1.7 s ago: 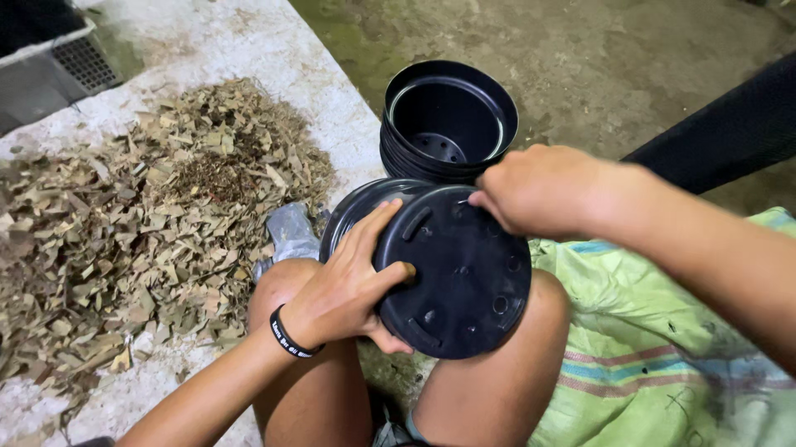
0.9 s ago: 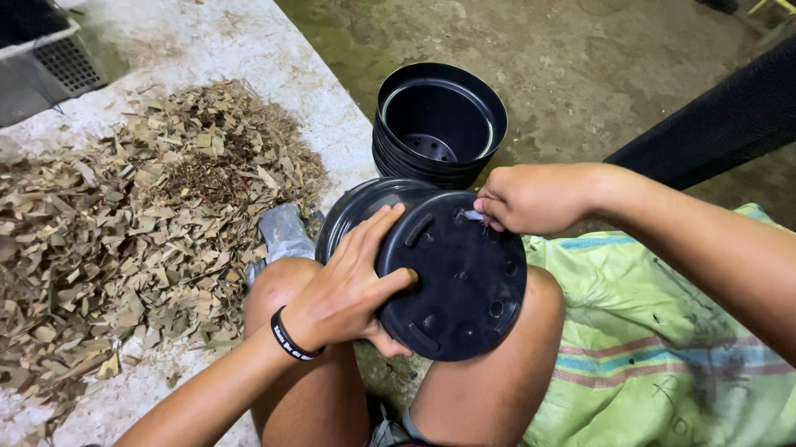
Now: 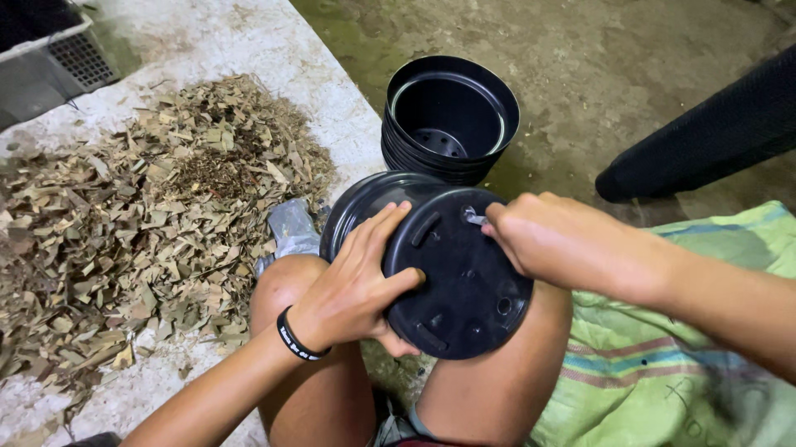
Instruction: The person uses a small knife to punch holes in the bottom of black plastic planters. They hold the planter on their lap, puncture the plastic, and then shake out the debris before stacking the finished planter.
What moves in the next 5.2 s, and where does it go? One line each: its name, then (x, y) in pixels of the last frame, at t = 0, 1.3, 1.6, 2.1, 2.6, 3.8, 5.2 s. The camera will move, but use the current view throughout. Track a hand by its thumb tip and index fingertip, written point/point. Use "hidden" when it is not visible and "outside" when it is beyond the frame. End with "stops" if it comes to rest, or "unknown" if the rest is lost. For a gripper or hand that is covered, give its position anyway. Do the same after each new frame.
small knife: (483, 222) (477, 211) (477, 209) (510, 224) (499, 207) (490, 221) (541, 177)
right hand: (487, 233)/(501, 229) (478, 206)/(492, 222) (484, 205)/(488, 236) (510, 228)/(528, 237) (508, 226)/(509, 205) (491, 228)/(489, 221) (507, 218)/(515, 187)

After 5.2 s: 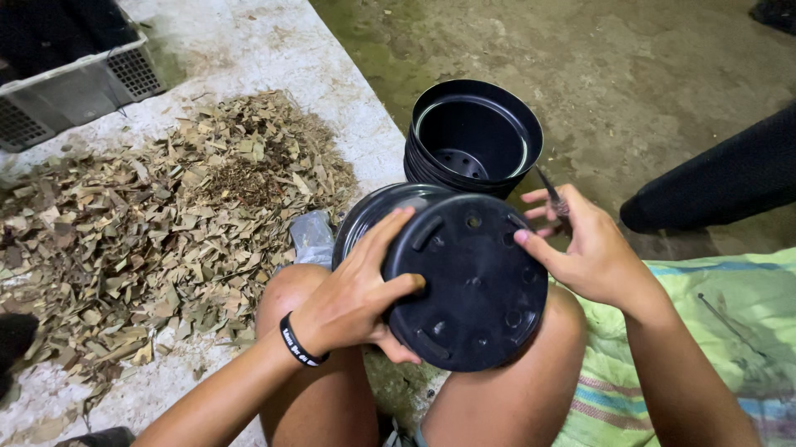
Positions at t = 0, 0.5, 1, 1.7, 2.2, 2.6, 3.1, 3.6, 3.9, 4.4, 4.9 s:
black plastic planter: (445, 271) (429, 238) (477, 243) (496, 261) (464, 248) (436, 262) (435, 265) (431, 266) stops
small knife: (555, 199) (514, 165) (549, 168) (529, 185) (615, 240) (566, 273) (535, 268) (533, 266) (542, 274) (538, 276) (538, 279)
left hand: (415, 366)/(421, 284) (423, 339)/(418, 267) (434, 317)/(466, 238) (424, 307)/(478, 257) (410, 324)/(442, 256) (413, 347)/(423, 272) (416, 347)/(420, 275) (410, 352)/(427, 282) (414, 357)/(427, 288) (414, 355)/(427, 284) (417, 354)/(426, 281)
right hand: (519, 237)/(529, 207) (494, 210)/(524, 191) (528, 212)/(557, 192) (510, 232)/(533, 201) (620, 258)/(619, 246) (576, 295)/(571, 261) (567, 286)/(543, 250) (542, 279)/(557, 272) (544, 267)/(552, 284) (553, 288)/(561, 284) (562, 297)/(561, 279)

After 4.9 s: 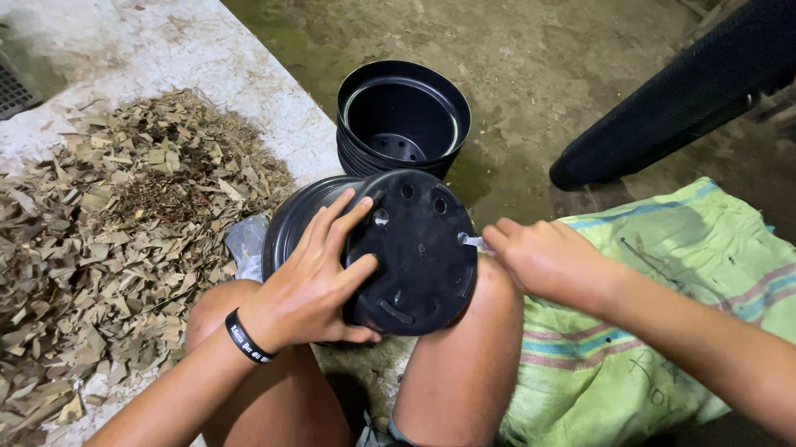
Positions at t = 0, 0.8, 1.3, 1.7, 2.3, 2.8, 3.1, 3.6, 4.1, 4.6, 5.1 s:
small knife: (480, 243) (482, 238) (480, 242) (478, 231) (495, 247) (484, 271) (466, 272) (466, 262) (467, 266) (477, 280) (478, 277)
right hand: (504, 257)/(501, 240) (491, 240)/(494, 245) (503, 254)/(503, 246) (479, 229)/(492, 247) (504, 263)/(503, 245) (511, 285)/(486, 255) (503, 282)/(477, 253) (474, 273)/(493, 263) (501, 285)/(484, 256) (481, 274)/(494, 291) (507, 296)/(504, 272)

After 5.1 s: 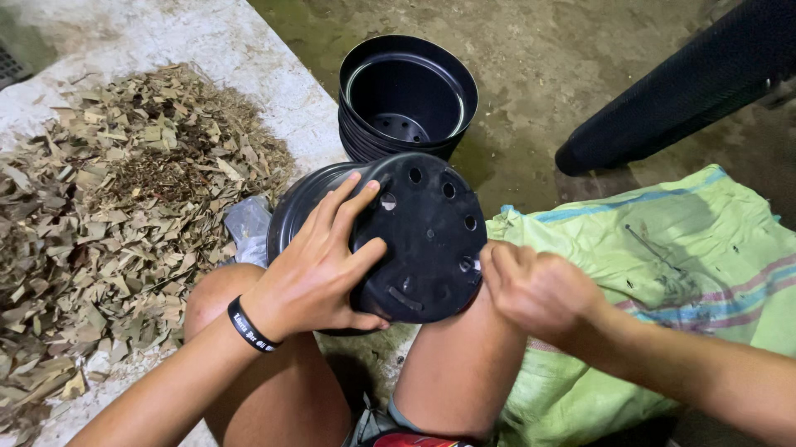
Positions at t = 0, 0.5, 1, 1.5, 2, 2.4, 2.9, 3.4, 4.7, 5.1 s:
black plastic planter: (383, 240) (384, 242) (380, 240) (383, 243) (380, 241) (379, 232) (372, 233) (372, 234) (335, 104) (340, 113)
small knife: (479, 266) (475, 268) (484, 262) (493, 234) (518, 185) (489, 243) (469, 271) (455, 274) (432, 200) (448, 203)
left hand: (377, 324)/(375, 250) (376, 325)/(376, 247) (376, 324)/(370, 247) (370, 318)/(363, 239) (369, 315)/(359, 236) (372, 316)/(359, 237) (371, 310)/(357, 233) (373, 315)/(366, 240) (370, 184)/(366, 174) (372, 194)/(370, 182)
right hand: (508, 284)/(506, 260) (484, 271)/(495, 278) (487, 251)/(498, 284) (469, 266)/(486, 244) (498, 207)/(502, 186) (506, 252)/(497, 239) (489, 287)/(481, 259) (495, 296)/(473, 259) (438, 199)/(440, 214) (444, 211)/(444, 195)

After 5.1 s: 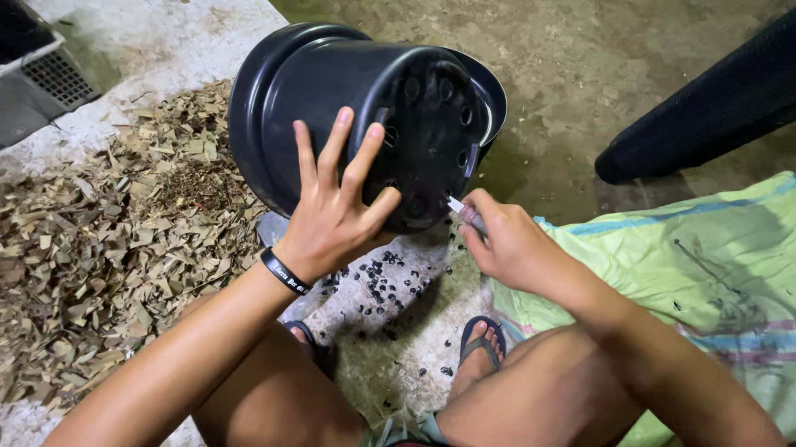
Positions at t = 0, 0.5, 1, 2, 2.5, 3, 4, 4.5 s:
black plastic planter: (358, 130) (391, 130) (367, 123) (423, 83) (416, 92) (409, 100) (375, 126) (369, 119)
small knife: (468, 215) (446, 237) (453, 213) (472, 184) (477, 188) (493, 188) (475, 225) (470, 222)
left hand: (391, 207)/(387, 196) (393, 230)/(394, 221) (376, 202)/(375, 191) (409, 165)/(399, 165) (401, 161)/(393, 161) (391, 157)/(390, 154) (385, 209)/(382, 206) (385, 212)/(385, 208)
right hand: (464, 223)/(464, 206) (450, 246)/(458, 243) (451, 223)/(468, 216) (472, 193)/(484, 201) (475, 199)/(496, 204) (487, 199)/(495, 198) (481, 224)/(467, 236) (475, 216)/(464, 225)

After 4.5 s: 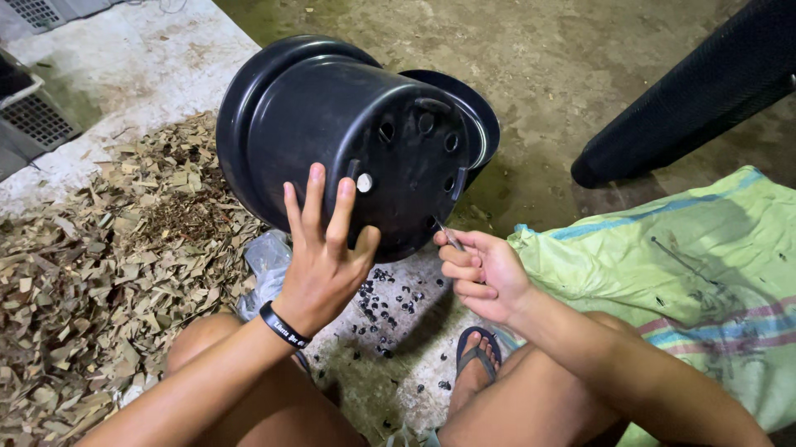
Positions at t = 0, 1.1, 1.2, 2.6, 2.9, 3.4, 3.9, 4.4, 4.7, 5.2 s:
black plastic planter: (345, 149) (386, 146) (387, 148) (370, 176) (382, 181) (398, 250) (408, 261) (414, 276) (402, 269) (360, 252)
small knife: (453, 240) (447, 243) (445, 246) (483, 174) (497, 173) (484, 188) (474, 193) (470, 199) (513, 183) (505, 259)
left hand: (367, 237)/(366, 233) (348, 222)/(354, 214) (348, 225)/(354, 216) (394, 265)/(378, 215) (407, 261)/(385, 205) (365, 241)/(374, 206) (362, 256)/(375, 220) (370, 294)/(374, 249) (375, 342)/(374, 238) (385, 345)/(356, 243)
right hand: (456, 234)/(446, 243) (445, 253)/(444, 266) (445, 257)/(443, 267) (443, 216)/(468, 189) (460, 209)/(473, 178) (467, 240)/(477, 207) (465, 247)/(471, 206) (463, 248)/(456, 205) (497, 210)/(507, 201) (514, 273)/(514, 259)

